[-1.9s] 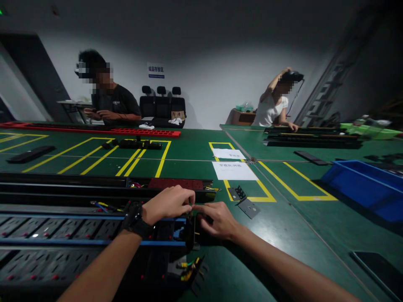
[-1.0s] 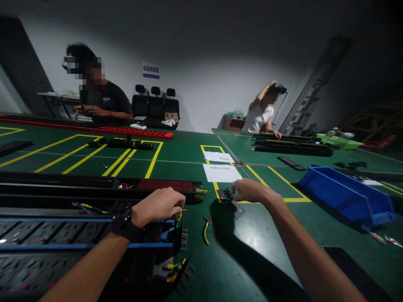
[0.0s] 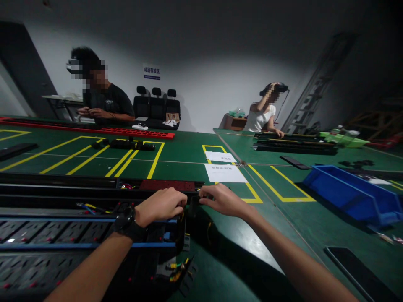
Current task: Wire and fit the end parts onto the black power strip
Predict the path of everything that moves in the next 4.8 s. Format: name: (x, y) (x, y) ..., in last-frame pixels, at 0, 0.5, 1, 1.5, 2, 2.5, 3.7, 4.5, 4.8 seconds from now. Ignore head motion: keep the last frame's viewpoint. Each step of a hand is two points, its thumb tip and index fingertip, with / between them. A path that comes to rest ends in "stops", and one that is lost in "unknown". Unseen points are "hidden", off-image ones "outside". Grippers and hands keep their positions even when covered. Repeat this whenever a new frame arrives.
flat dark end plate: (195, 202) (191, 204) (191, 205) (187, 213) (185, 218) stops
right hand: (203, 200)/(201, 201) (198, 204)/(197, 204) (196, 205)/(197, 206) (192, 211)/(195, 214) (187, 215)/(189, 214) (187, 215)/(185, 211) stops

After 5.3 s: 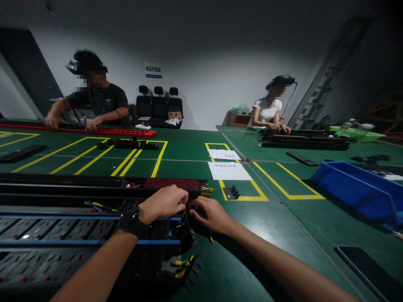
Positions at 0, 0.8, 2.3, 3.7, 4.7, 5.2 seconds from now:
flat dark end plate: (188, 219) (188, 219) (189, 227) stops
short yellow-green wire: (210, 237) (210, 237) (208, 217) (217, 190) (216, 196) (216, 196)
right hand: (191, 212)/(190, 209) (193, 211)/(191, 210) (214, 221)/(207, 211) (217, 191)/(216, 188) (234, 185)/(232, 186) (229, 188)/(236, 176)

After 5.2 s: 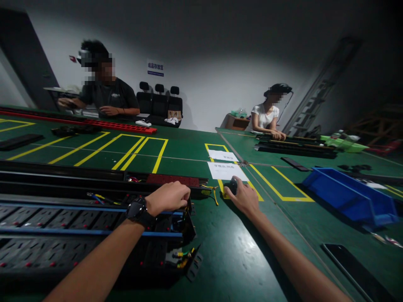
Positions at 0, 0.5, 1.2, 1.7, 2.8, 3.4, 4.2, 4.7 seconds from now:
black terminal block end piece: (232, 186) (222, 184) (218, 190) stops
right hand: (227, 187)/(234, 176) (223, 185)/(221, 179) (214, 192)/(212, 187) (216, 192)/(213, 188) (213, 195)/(212, 191) stops

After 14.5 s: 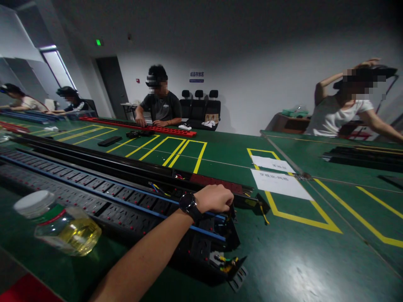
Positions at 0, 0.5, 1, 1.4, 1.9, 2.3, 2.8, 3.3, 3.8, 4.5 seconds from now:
black terminal block end piece: (263, 204) (263, 204) (263, 204) (263, 204) (263, 204) (264, 197) (277, 199) (291, 201) stops
black terminal block end piece: (237, 276) (237, 276) (245, 272) (252, 269) hidden hidden hidden (305, 224) stops
short yellow-green wire: (263, 214) (263, 214) (263, 214) (263, 214) (263, 214) (263, 214) (263, 214) (261, 201) hidden hidden

